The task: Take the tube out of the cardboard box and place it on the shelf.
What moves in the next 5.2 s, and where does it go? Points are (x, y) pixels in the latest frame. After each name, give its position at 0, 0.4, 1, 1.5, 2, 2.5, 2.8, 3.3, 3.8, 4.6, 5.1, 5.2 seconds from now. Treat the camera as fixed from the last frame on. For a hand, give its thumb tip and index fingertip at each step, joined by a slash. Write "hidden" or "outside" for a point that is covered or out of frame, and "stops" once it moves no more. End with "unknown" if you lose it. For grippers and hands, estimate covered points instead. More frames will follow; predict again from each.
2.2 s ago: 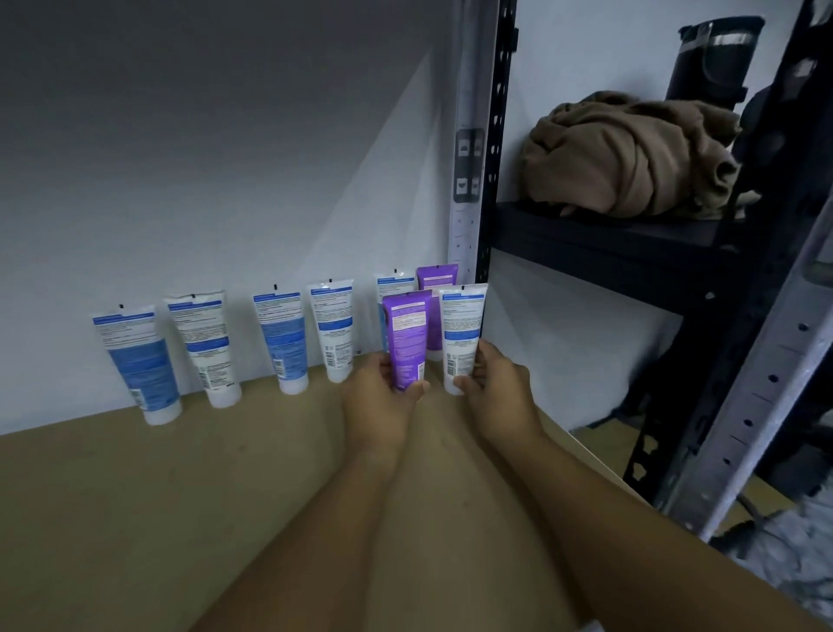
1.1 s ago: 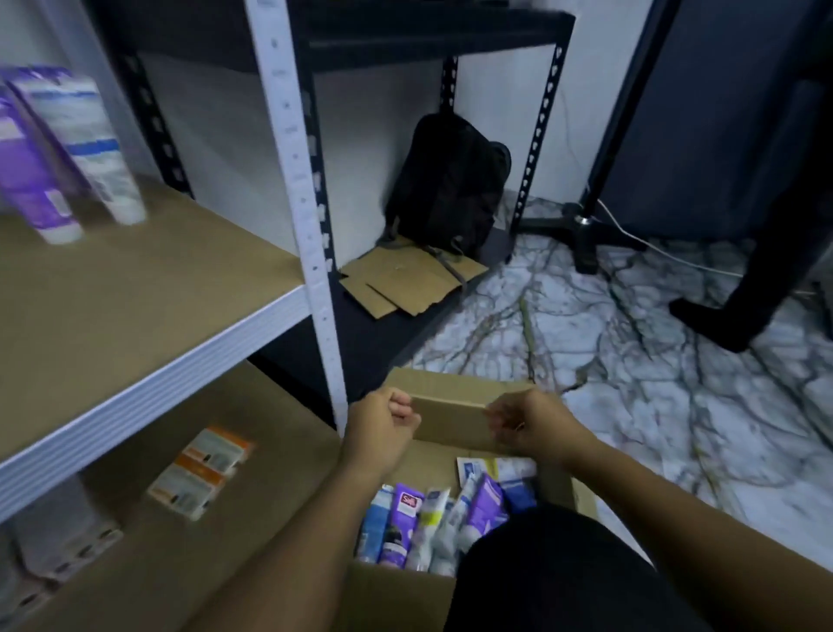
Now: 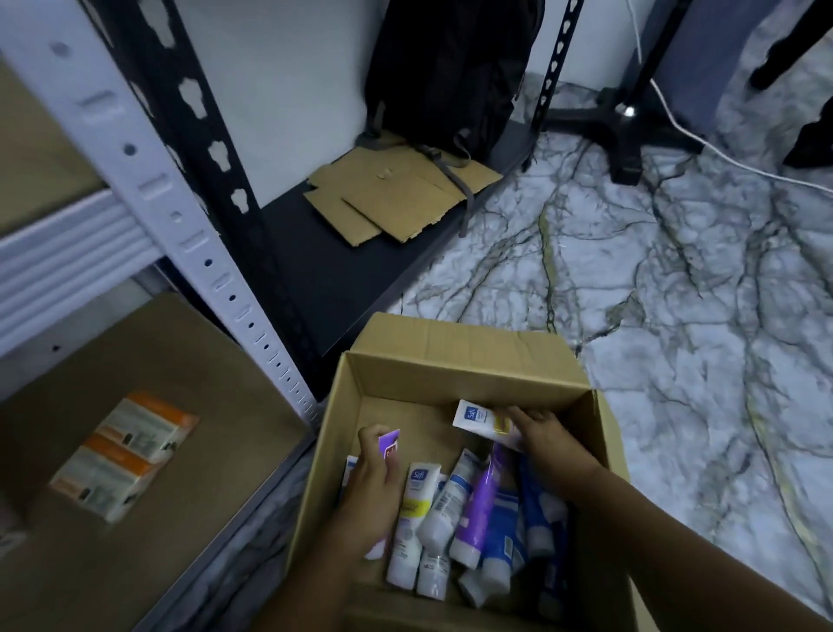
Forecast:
purple tube: (383, 476) (354, 477) hidden hidden hidden hidden hidden hidden hidden hidden hidden hidden
white tube with blue stripe: (492, 424) (445, 419) hidden hidden hidden hidden outside outside outside stops
white tube with blue stripe: (414, 519) (414, 519) (414, 519) (414, 519) (414, 519) (414, 519) (414, 519) (414, 519) (414, 519) (414, 519) (424, 495) (426, 494)
left hand: (398, 456)/(395, 435) (410, 480)/(381, 413) unknown
right hand: (515, 449)/(498, 408) (438, 433)/(417, 414) unknown

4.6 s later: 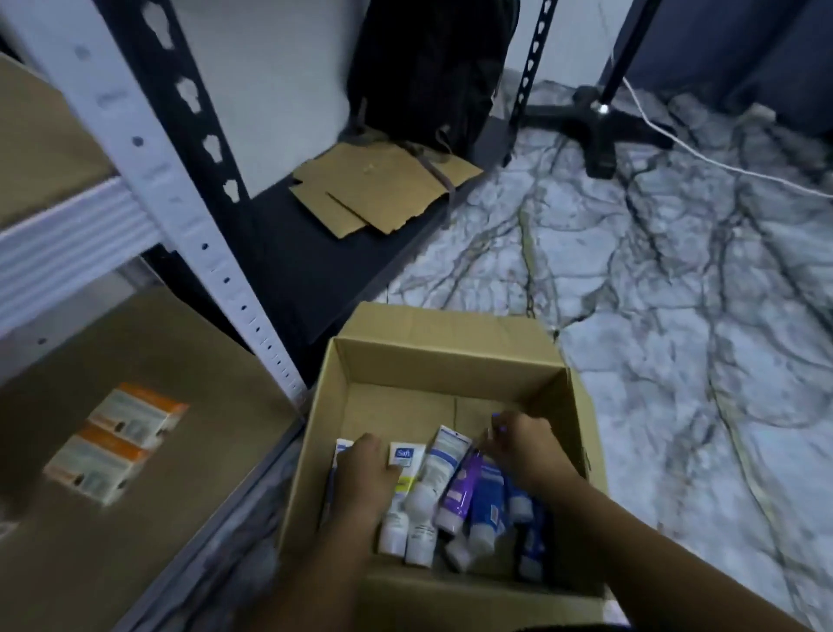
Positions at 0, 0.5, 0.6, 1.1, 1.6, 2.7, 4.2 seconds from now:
white tube with blue stripe: (401, 493) (411, 474) (413, 472) (370, 437) hidden hidden hidden
purple Safi tube: (461, 490) (461, 490) (463, 486) (452, 421) hidden hidden hidden
left hand: (400, 468)/(385, 461) (419, 499)/(406, 470) (416, 502)/(406, 469) (382, 398)/(382, 401) outside unknown
right hand: (478, 441)/(491, 445) (464, 452)/(470, 449) (469, 447)/(468, 444) (459, 414)/(465, 394) outside/(29, 146) unknown

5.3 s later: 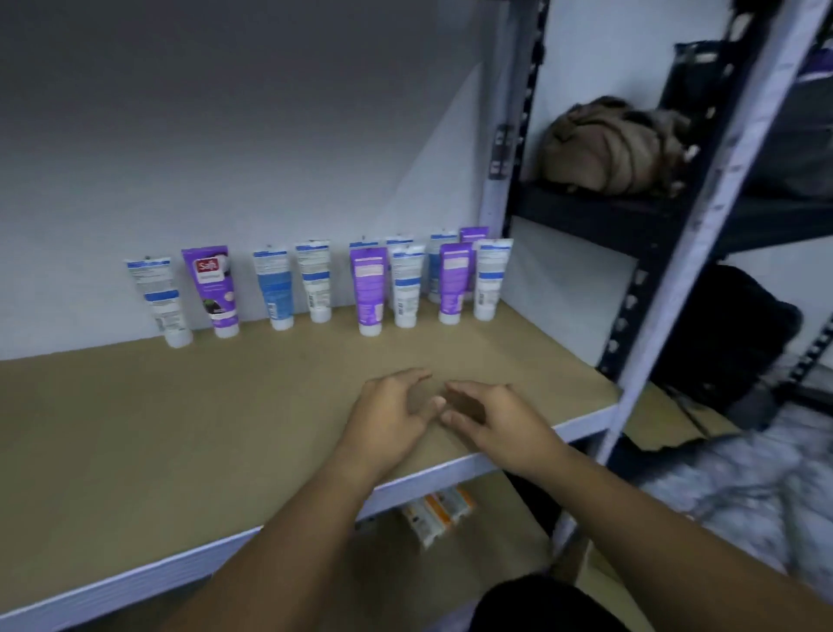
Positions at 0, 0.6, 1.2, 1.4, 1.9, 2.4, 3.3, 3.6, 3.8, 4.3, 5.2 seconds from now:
white tube with blue stripe: hidden outside outside outside (706, 626) (729, 529) (334, 360) (314, 368) (317, 370) (173, 368) (38, 315)
small dark blue tube: hidden outside outside outside outside (812, 546) (408, 353) (372, 363) (373, 364) (234, 355) (99, 308)
left hand: (443, 400)/(433, 371) (719, 619)/(719, 588) outside outside outside/(695, 593) (736, 555)/(694, 487) (379, 374)/(323, 329) (358, 390)/(302, 343) (353, 413)/(311, 363) (216, 406)/(171, 358) (89, 341)/(43, 319)
right hand: (440, 413)/(441, 397) outside outside outside outside (762, 563)/(803, 540) (390, 384)/(424, 352) (362, 396)/(391, 363) (363, 415)/(384, 373) (237, 409)/(249, 373) (109, 340)/(133, 319)

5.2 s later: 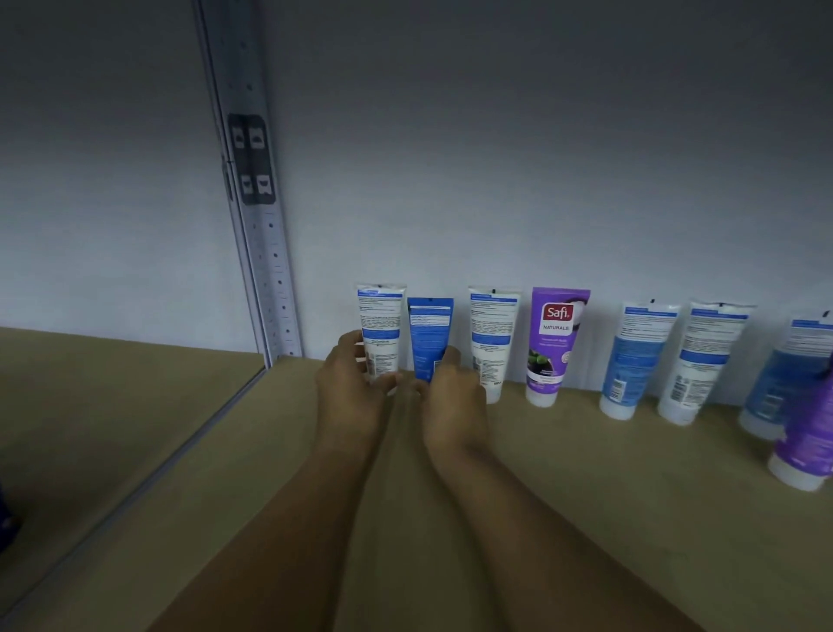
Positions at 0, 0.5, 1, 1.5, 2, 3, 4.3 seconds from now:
left hand: (407, 372)/(376, 337) (395, 391)/(370, 361) outside/(727, 602) unknown
right hand: (419, 373)/(442, 353) (438, 393)/(447, 380) outside unknown

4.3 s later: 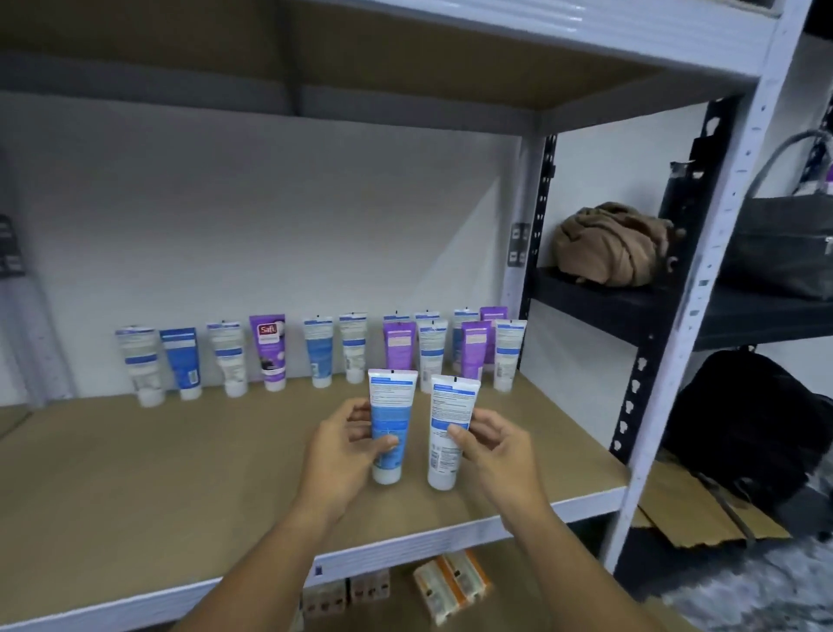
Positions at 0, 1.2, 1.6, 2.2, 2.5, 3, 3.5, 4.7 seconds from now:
light blue and white tube: (389, 424) (224, 438) (79, 441) (39, 393) (37, 385) (43, 389) stops
white tube with blue stripe: (449, 430) (277, 430) (153, 422) (101, 386) (96, 379) stops
left hand: (398, 441)/(385, 408) (240, 472)/(216, 427) (95, 472)/(74, 434) (53, 420)/(45, 393) (54, 410)/(41, 384) (54, 450)/(50, 427) (323, 485)/(321, 452) outside
right hand: (451, 432)/(453, 413) (274, 473)/(283, 436) (154, 464)/(158, 424) (94, 417)/(117, 390) (89, 409)/(116, 382) (123, 432)/(136, 415) (343, 497)/(355, 470) outside

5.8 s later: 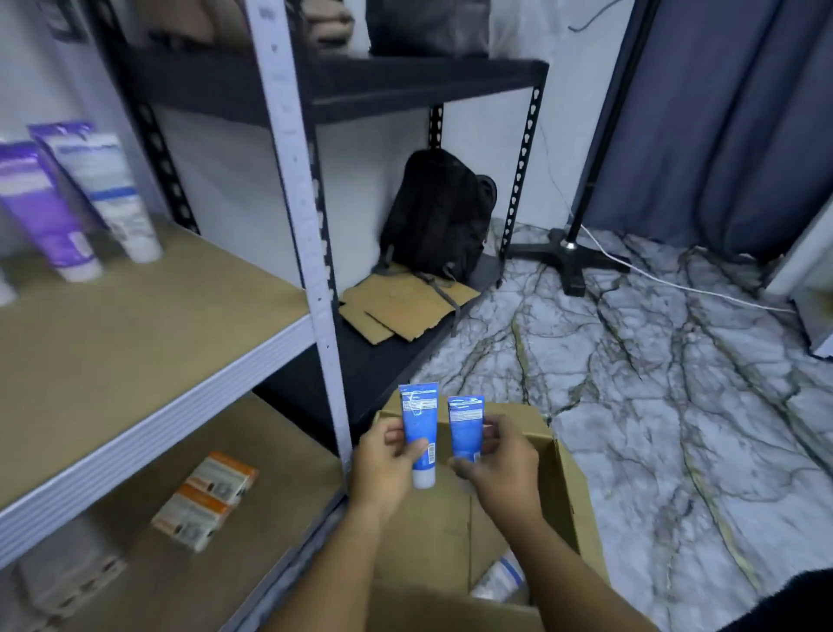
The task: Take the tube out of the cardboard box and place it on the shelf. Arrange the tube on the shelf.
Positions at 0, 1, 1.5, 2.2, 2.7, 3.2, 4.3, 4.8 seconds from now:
small dark blue tube: (420, 433) outside outside outside outside outside hidden hidden
small dark blue tube: (466, 434) outside outside outside outside outside hidden hidden
white tube with blue stripe: (500, 579) (500, 579) (500, 579) (500, 579) (500, 579) (500, 579) (500, 558) (470, 506)
small dark blue tube: hidden hidden hidden hidden hidden hidden (528, 538) (513, 522)
left hand: (421, 447)/(414, 431) outside outside outside outside (258, 403)/(272, 385) (499, 579)/(486, 561) (473, 538)/(462, 512)
right hand: (453, 469)/(473, 427) outside outside outside outside (367, 420)/(377, 397) (531, 555)/(526, 552) (516, 536)/(517, 530)

